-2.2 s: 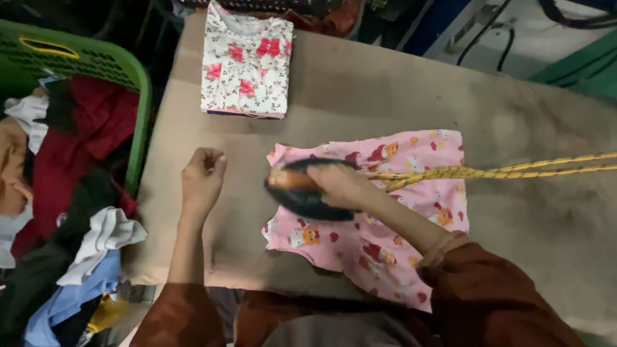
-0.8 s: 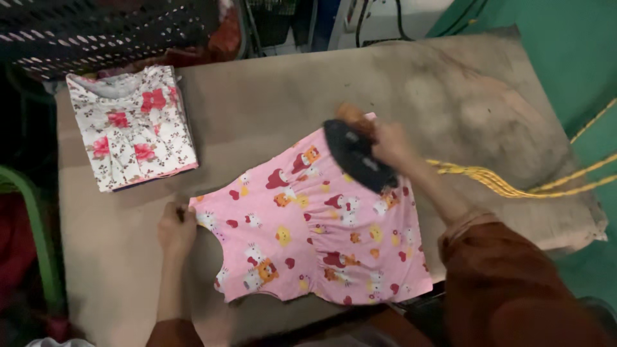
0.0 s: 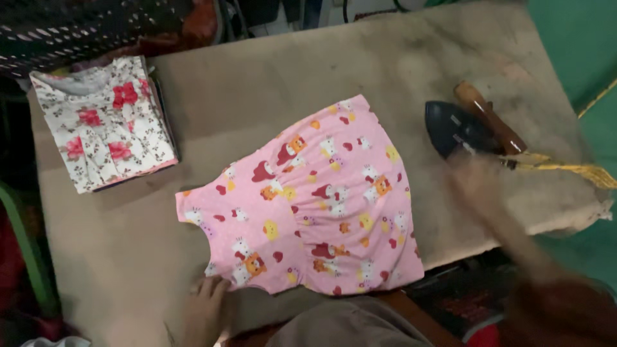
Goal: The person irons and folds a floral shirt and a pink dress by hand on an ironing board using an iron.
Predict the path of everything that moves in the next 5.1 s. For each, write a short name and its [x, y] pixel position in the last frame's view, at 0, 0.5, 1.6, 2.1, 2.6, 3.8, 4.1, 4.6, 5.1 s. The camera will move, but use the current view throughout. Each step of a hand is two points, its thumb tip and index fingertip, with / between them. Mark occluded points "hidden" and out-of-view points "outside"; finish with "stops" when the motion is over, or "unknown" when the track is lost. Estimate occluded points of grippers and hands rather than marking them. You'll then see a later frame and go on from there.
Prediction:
black iron with wooden handle: [468, 128] [468, 128] [468, 128] [468, 128] [468, 128] [429, 152] [289, 221] [267, 230] [409, 173]
pink cartoon-print dress: [307, 207] [309, 211] [292, 198] [295, 201] [296, 216] [300, 221] [289, 224] [297, 215] [297, 215]
left hand: [224, 302]/[227, 283] [212, 300]/[213, 289] [226, 272]/[207, 251] [202, 233]/[182, 225] [178, 228]/[177, 224] [173, 240]/[178, 234] [162, 241]/[169, 239] [73, 293]/[76, 289] [252, 225]/[254, 216]
right hand: [449, 178]/[453, 162] [437, 287]/[428, 277] [375, 201]/[383, 182] [365, 134]/[369, 107] [379, 181]/[374, 170] [444, 149]/[447, 122] [304, 214]/[300, 200] [286, 225]/[282, 208] [430, 164]/[435, 150]

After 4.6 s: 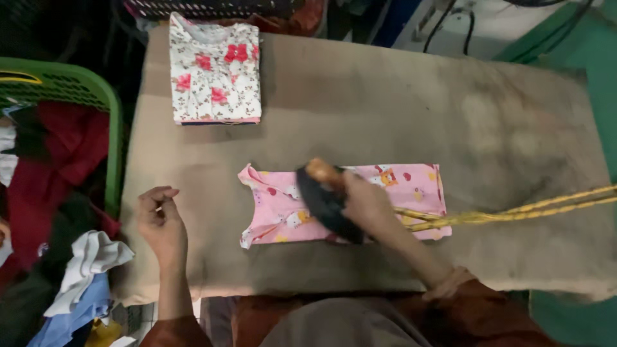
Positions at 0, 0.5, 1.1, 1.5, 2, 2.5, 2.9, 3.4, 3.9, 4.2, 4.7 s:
black iron with wooden handle: [330, 200] [458, 192] [505, 198] stops
pink cartoon-print dress: [342, 203] [342, 203] [342, 203] [323, 203] [290, 206] [290, 206] [300, 193] [361, 173] [355, 194] [359, 172] [355, 153]
left hand: [168, 197]/[173, 195] [322, 189]/[328, 182] [383, 215]/[381, 187] [350, 197]/[346, 175] [263, 198]/[250, 187] [235, 196]/[225, 184] [280, 192]/[305, 199] [317, 132]/[337, 145] [342, 142]/[327, 132] [344, 137]/[336, 124] [363, 134]/[356, 100]
right hand: [349, 199]/[350, 184] [481, 189]/[488, 177] [458, 193]/[482, 180] [397, 190]/[400, 176] [310, 207]/[317, 180] [336, 208]/[346, 203] [340, 190]/[346, 188] [370, 231]/[362, 218] [387, 150]/[396, 147] [393, 145]/[395, 147] [363, 157]/[386, 133]

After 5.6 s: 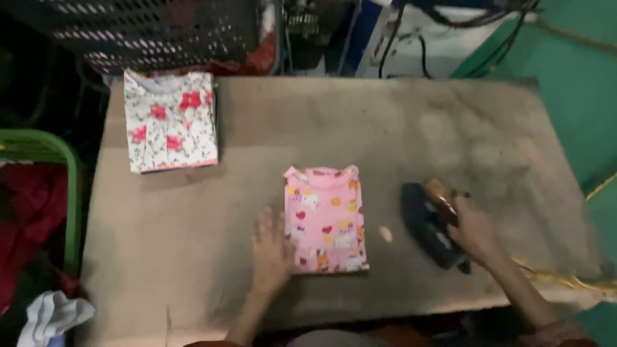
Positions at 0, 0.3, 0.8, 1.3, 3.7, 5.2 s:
black iron with wooden handle: [434, 224] [323, 259] [312, 207] [393, 215] [385, 160] [385, 160]
pink cartoon-print dress: [325, 220] [325, 220] [325, 220] [325, 220] [310, 206] [192, 104]
left hand: [292, 241]/[279, 213] [222, 245]/[204, 228] [178, 296]/[163, 281] [218, 263]/[204, 250] [272, 219]/[277, 199] [11, 303]/outside
right hand: [449, 222]/[456, 206] [339, 259]/[331, 249] [329, 197]/[322, 182] [411, 204]/[413, 192] [294, 183]/[304, 159] [245, 162]/[250, 154]

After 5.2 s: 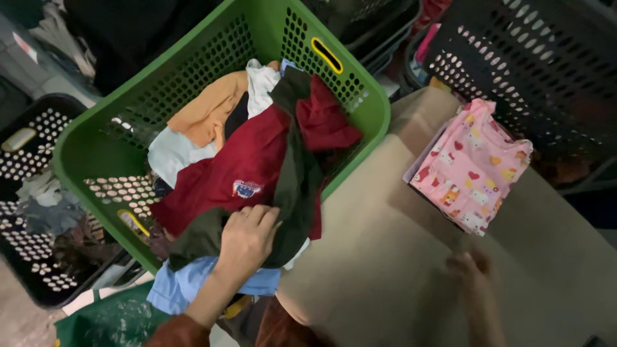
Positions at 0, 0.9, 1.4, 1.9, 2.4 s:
pink cartoon-print dress: [472, 166] [477, 221] [466, 326] [472, 338] [496, 339]
stack of folded clothes with white floral shirt: [461, 173] [476, 233] [471, 337] outside outside
left hand: [269, 221]/[270, 211] [393, 267]/[403, 276] [406, 338]/[400, 336] [428, 312]/[421, 305] outside
right hand: [467, 255]/[471, 248] [479, 261]/[476, 251] outside outside outside

